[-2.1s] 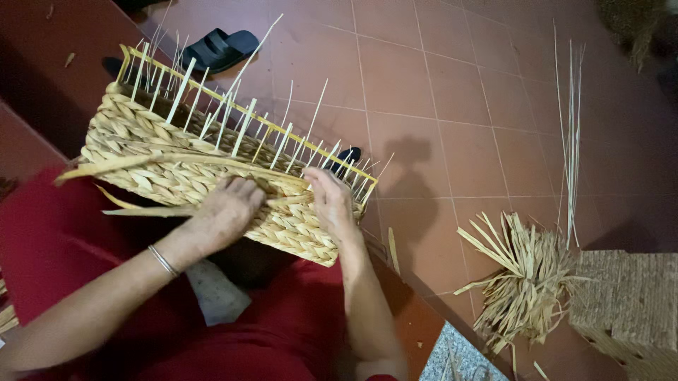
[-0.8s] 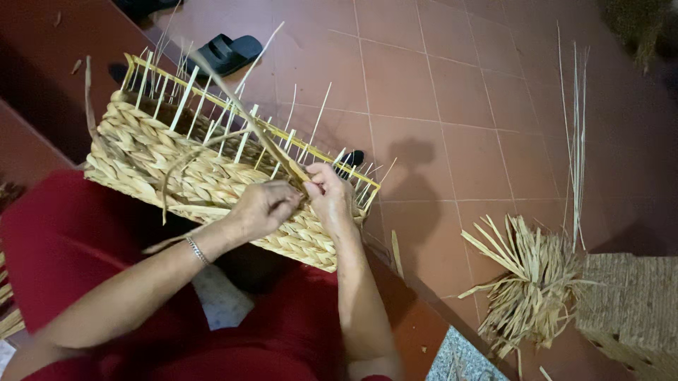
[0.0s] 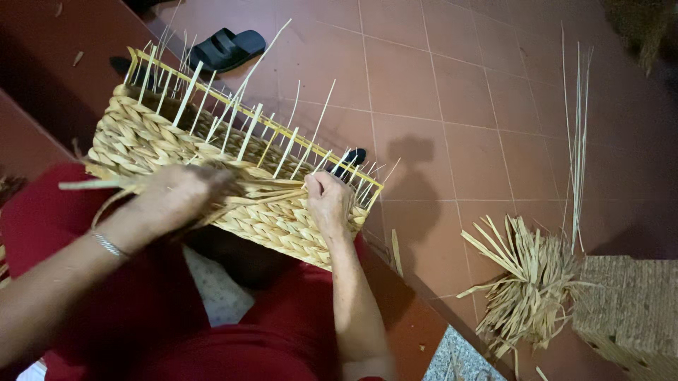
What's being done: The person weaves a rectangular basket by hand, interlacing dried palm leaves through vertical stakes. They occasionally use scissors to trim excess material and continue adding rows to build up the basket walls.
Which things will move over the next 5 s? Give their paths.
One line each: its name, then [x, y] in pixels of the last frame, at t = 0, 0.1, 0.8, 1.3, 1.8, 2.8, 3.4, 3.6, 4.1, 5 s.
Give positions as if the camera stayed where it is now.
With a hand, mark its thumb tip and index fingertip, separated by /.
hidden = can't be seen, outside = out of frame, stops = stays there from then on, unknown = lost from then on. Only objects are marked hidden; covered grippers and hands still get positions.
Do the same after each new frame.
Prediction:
left hand: [222, 190]/[228, 178] [206, 174]/[213, 163] [241, 167]/[245, 158] [290, 185]/[294, 172] [283, 184]/[284, 192] [216, 147]/[203, 150] [231, 173]/[245, 156] [243, 156]/[251, 137] [295, 163]/[286, 163] [246, 171]/[250, 155]
right hand: [310, 176]/[310, 179] [309, 176]/[310, 177] [302, 189]/[300, 179] [306, 180]/[309, 183] [299, 175]/[301, 167] [297, 169]/[300, 165] [292, 175]/[288, 163] [286, 178]/[285, 162] [296, 174]/[296, 173] [287, 169]/[286, 169]

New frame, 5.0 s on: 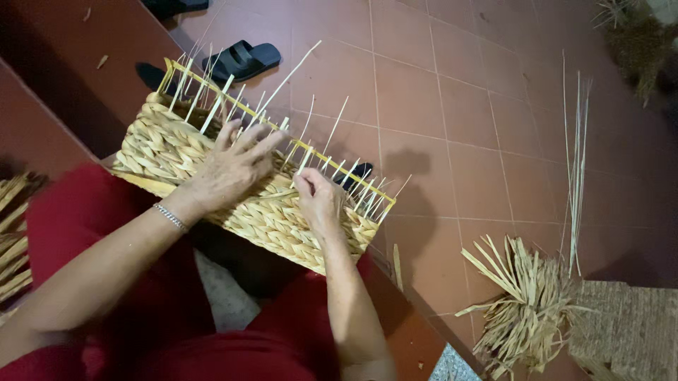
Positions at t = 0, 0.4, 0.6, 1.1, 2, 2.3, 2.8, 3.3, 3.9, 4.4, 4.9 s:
rectangular woven basket: [251, 182] [251, 183] [251, 183] [246, 184] [234, 192] [234, 189] [248, 189] [243, 186] [242, 185] [248, 186] [249, 187]
metal scissors: hidden hidden hidden hidden hidden hidden hidden [397, 293] [367, 239] [356, 230] [351, 241]
left hand: [261, 181]/[266, 165] [235, 159]/[216, 152] [208, 155]/[185, 142] [198, 147]/[157, 126] [170, 135]/[148, 152] [159, 133]/[128, 139] [207, 171]/[212, 167] [319, 219]/[315, 217] [324, 222]/[325, 225] [336, 227]/[336, 227] [221, 227]/[215, 197]
right hand: [299, 181]/[299, 180] [321, 186]/[323, 175] [384, 209]/[386, 203] [363, 231]/[375, 221] [384, 272]/[382, 268] [358, 334]/[348, 334] [346, 330]/[346, 334] [380, 293]/[407, 276] [357, 258]/[367, 226] [352, 247]/[361, 219] [343, 260]/[357, 225]

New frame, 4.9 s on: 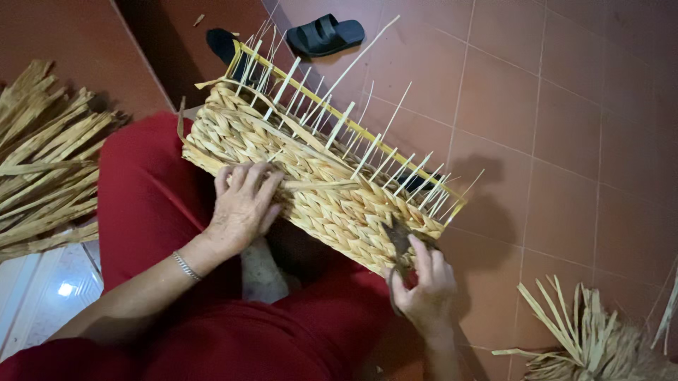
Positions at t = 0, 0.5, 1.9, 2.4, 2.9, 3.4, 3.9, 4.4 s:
rectangular woven basket: [312, 175] [311, 168] [310, 170] [311, 169] [301, 162] stops
metal scissors: [403, 254] [359, 237] [333, 188] [329, 185] [320, 167] [316, 165] [311, 163] [313, 172]
left hand: [279, 207]/[279, 179] [293, 222]/[284, 207] [301, 174]/[299, 179] [268, 209]/[281, 199] [254, 176]/[256, 169] [255, 167]/[258, 159] stops
right hand: [390, 271]/[414, 240] [355, 247]/[371, 219] [330, 207]/[335, 169] [324, 209]/[334, 169] [319, 190]/[323, 149] [316, 187]/[319, 147] [308, 186]/[313, 142] [305, 184]/[317, 149]

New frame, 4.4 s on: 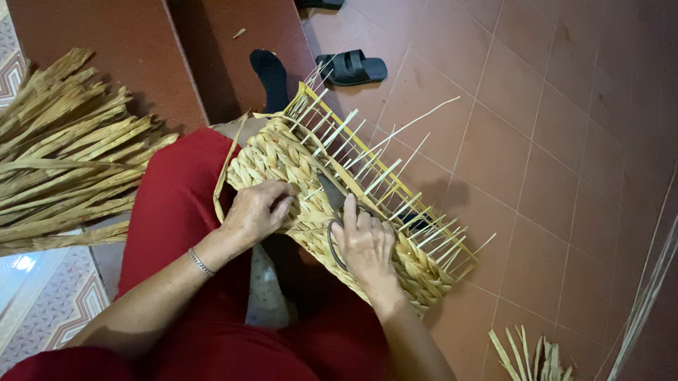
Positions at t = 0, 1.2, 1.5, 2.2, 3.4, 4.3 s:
metal scissors: [343, 214] [336, 212] [334, 210] [289, 289] [283, 209] [279, 197]
left hand: [288, 201]/[293, 193] [299, 183]/[297, 177] [300, 181]/[296, 176] [265, 211]/[261, 197] [272, 114]/[268, 106] [221, 94]/[214, 81]
right hand: [332, 223]/[351, 194] [327, 226]/[337, 191] [327, 229]/[336, 195] [286, 303]/[295, 273] [297, 206]/[279, 192] [300, 192]/[277, 188]

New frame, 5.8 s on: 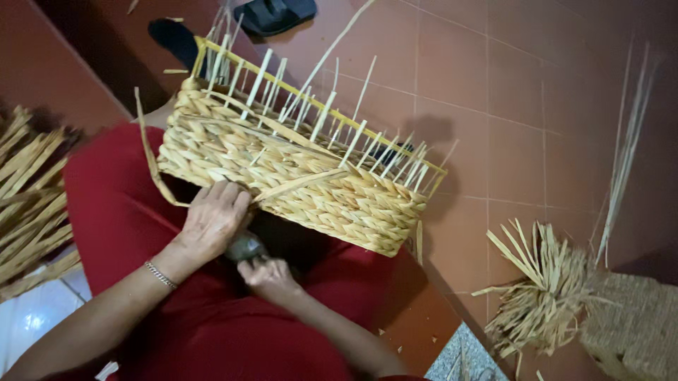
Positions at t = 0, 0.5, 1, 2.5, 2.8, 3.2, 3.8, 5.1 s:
metal scissors: [252, 259] [265, 276] stops
left hand: [250, 214]/[246, 198] [214, 175]/[216, 163] [240, 138]/[239, 126] [310, 136]/[321, 126] [305, 155]/[315, 135] [269, 124]/[279, 128] [180, 85]/[201, 100] [259, 154]/[273, 144]
right hand: [247, 266]/[244, 261] [302, 204]/[302, 198] [325, 155]/[328, 152] [340, 149]/[350, 115] [342, 155]/[340, 143] [432, 190]/[435, 183] [410, 187]/[428, 183] [318, 163]/[313, 143]

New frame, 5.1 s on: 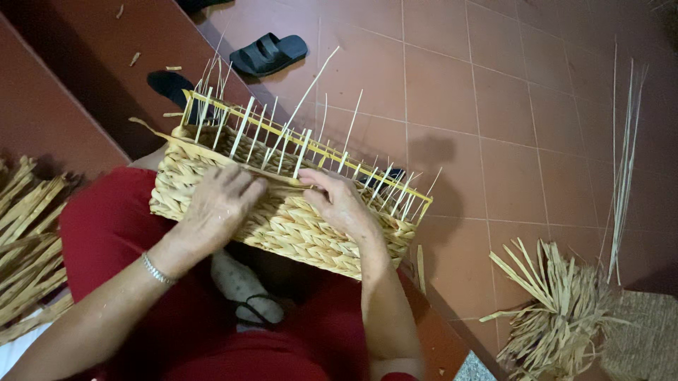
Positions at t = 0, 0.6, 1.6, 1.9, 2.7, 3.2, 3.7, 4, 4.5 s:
long dried palm leaf strip: hidden hidden hidden hidden outside outside [140, 161] [146, 158] [164, 158]
left hand: [247, 190]/[260, 180] [295, 171]/[288, 170] [245, 171]/[244, 155] [134, 147]/[129, 132] [30, 199]/[29, 196] [129, 158]/[130, 149] [289, 181]/[289, 177] [292, 184]/[289, 175] [244, 187]/[246, 176]
right hand: [305, 196]/[300, 177] [312, 181]/[314, 184] [303, 175]/[304, 173] [306, 163]/[308, 157] [308, 164]/[310, 157] [305, 172]/[308, 164] [304, 192]/[304, 189] [306, 179]/[310, 174] [295, 173]/[285, 165]

